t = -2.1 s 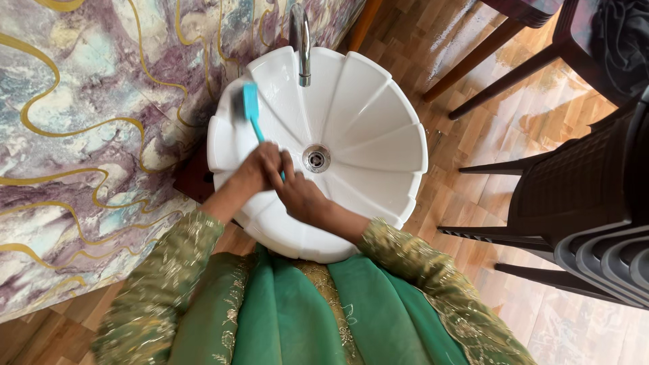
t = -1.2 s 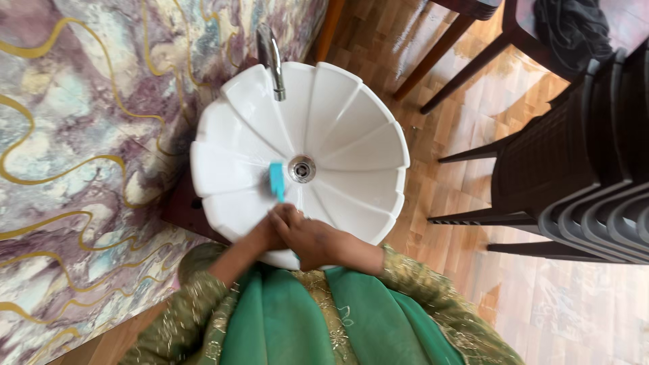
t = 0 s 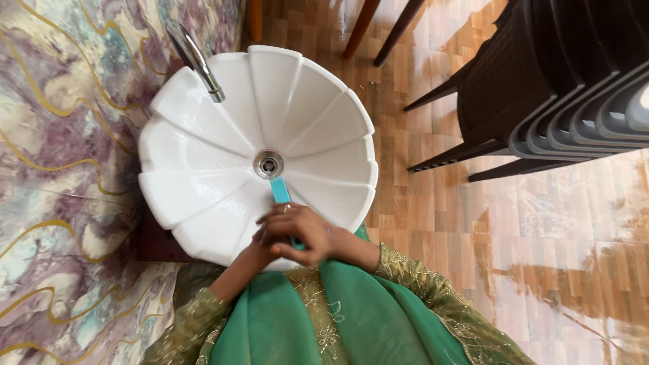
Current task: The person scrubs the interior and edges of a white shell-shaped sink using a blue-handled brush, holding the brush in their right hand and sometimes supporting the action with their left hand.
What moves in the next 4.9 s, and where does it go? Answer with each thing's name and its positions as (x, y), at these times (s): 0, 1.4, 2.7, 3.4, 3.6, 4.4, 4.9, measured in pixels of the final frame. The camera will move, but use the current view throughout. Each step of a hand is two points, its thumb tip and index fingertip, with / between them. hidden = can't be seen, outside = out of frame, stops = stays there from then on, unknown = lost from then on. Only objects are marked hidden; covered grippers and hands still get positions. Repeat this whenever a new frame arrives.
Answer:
turquoise scrub brush: (285, 206) (249, 175) (222, 131) (278, 118) (300, 100) (327, 115) (319, 127)
left hand: (300, 229)/(303, 209) (272, 232)/(273, 207) (268, 175)/(267, 158) (315, 143)/(314, 119) (344, 126)/(335, 98) (352, 142)/(343, 113) (339, 153)/(336, 130)
right hand: (275, 244)/(264, 239) (244, 226)/(225, 196) (249, 192)/(222, 175) (308, 173)/(283, 155) (324, 144)/(306, 134) (333, 175)/(321, 158) (307, 184)/(309, 165)

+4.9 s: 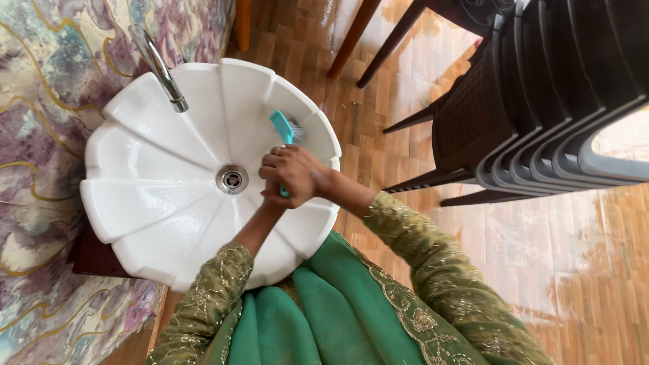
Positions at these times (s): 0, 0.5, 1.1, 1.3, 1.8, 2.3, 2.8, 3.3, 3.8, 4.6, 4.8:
turquoise scrub brush: (287, 143) (288, 180) (270, 215) (265, 214) (268, 240) (248, 219) (232, 220) (211, 200) (176, 165) (190, 199) (196, 205)
left hand: (308, 169)/(306, 147) (309, 202)/(307, 182) (306, 227)/(309, 207) (305, 227)/(308, 218) (299, 252)/(303, 232) (297, 233)/(297, 218) (285, 229)/(285, 219) (257, 218)/(255, 212) (210, 188)/(209, 181) (231, 217)/(229, 216) (242, 220)/(238, 219)
right hand: (268, 199)/(272, 181) (271, 205)/(274, 197) (281, 229)/(274, 218) (277, 222)/(268, 211) (273, 249)/(269, 233) (267, 241)/(258, 222) (260, 229)/(243, 209) (250, 236)/(239, 199) (238, 216)/(227, 173) (256, 243)/(236, 211) (262, 238)/(239, 211)

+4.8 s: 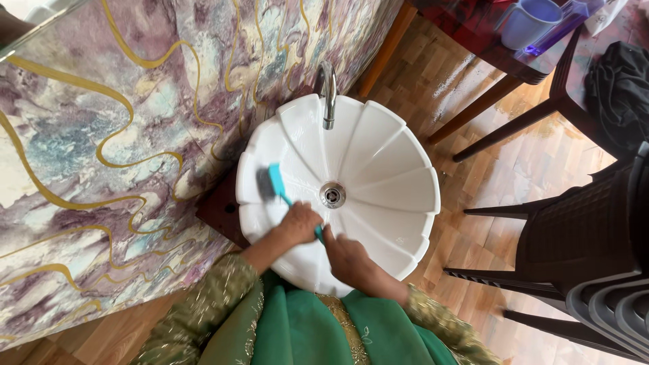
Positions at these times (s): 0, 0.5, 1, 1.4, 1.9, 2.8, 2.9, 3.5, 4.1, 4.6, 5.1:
turquoise scrub brush: (290, 204) (299, 220) (305, 229) (291, 201) (302, 202) (343, 237) (347, 251) (345, 245) (336, 222) (336, 211) (346, 221)
left hand: (317, 231)/(313, 229) (339, 243)/(334, 238) (341, 253)/(346, 240) (317, 231)/(315, 228) (326, 231)/(322, 228) (348, 268)/(357, 248) (347, 286)/(359, 264) (346, 290)/(357, 259) (341, 265)/(349, 243) (346, 258)/(349, 244) (350, 262)/(356, 247)
right hand: (336, 255)/(327, 224) (363, 261)/(347, 229) (368, 261)/(352, 234) (334, 246)/(330, 221) (340, 252)/(336, 221) (334, 261)/(329, 247) (338, 285)/(328, 264) (347, 294)/(334, 255) (334, 256)/(334, 228) (337, 247)/(333, 223) (339, 255)/(338, 234)

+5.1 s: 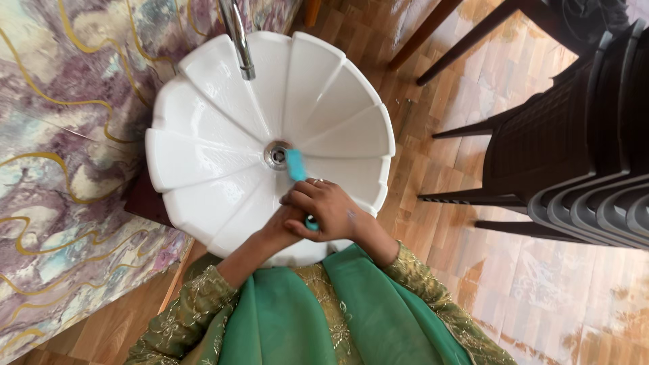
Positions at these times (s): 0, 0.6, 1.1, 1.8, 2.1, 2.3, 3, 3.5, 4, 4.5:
turquoise scrub brush: (301, 184) (319, 195) (264, 202) (239, 188) (258, 152) (233, 152) (265, 146) (291, 155) (316, 162) (334, 135)
left hand: (318, 223)/(321, 206) (319, 240)/(321, 213) (302, 238)/(304, 210) (282, 226)/(289, 199) (286, 187)/(293, 163) (266, 200)/(272, 179) (273, 192)/(272, 170) (297, 175)/(300, 159) (309, 185)/(313, 170) (322, 178)/(328, 162)
right hand: (292, 226)/(286, 203) (292, 243)/(293, 215) (270, 243)/(257, 216) (259, 233)/(243, 207) (260, 188)/(250, 160) (241, 203)/(227, 173) (244, 196)/(243, 171) (278, 209)/(271, 184) (288, 212)/(285, 187) (307, 188)/(309, 167)

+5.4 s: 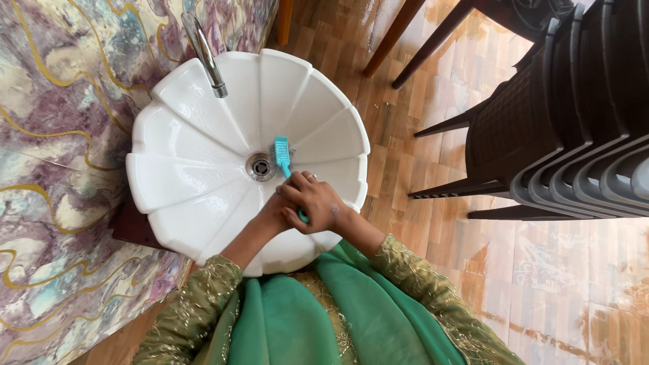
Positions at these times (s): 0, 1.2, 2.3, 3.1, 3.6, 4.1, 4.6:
turquoise scrub brush: (287, 174) (277, 211) (266, 211) (244, 217) (231, 179) (236, 122) (264, 123)
left hand: (308, 210)/(311, 197) (307, 241)/(311, 220) (291, 248)/(297, 228) (291, 252)/(289, 231) (274, 226)/(276, 198) (262, 173)/(265, 152) (293, 164)/(292, 150)
right hand: (284, 213)/(280, 191) (282, 243)/(271, 216) (272, 247)/(265, 218) (272, 261)/(251, 229) (249, 234)/(232, 202) (245, 197)/(225, 167) (272, 177)/(259, 152)

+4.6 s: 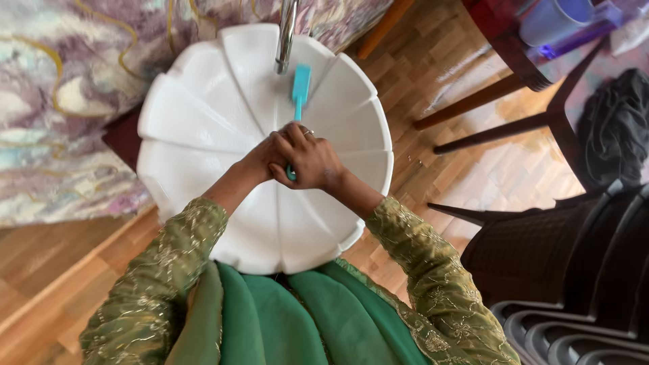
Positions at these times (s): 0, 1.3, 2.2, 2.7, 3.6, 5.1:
turquoise scrub brush: (297, 117) (311, 214) (328, 199) (323, 207) (367, 181) (254, 168)
left hand: (301, 165)/(307, 153) (318, 247)/(319, 230) (352, 222)/(345, 202) (353, 219)/(351, 209) (393, 185)/(380, 173) (302, 172)/(296, 155)
right hand: (277, 169)/(278, 140) (318, 254)/(300, 228) (350, 223)/(328, 202) (355, 237)/(333, 224) (423, 193)/(394, 193) (317, 198)/(284, 186)

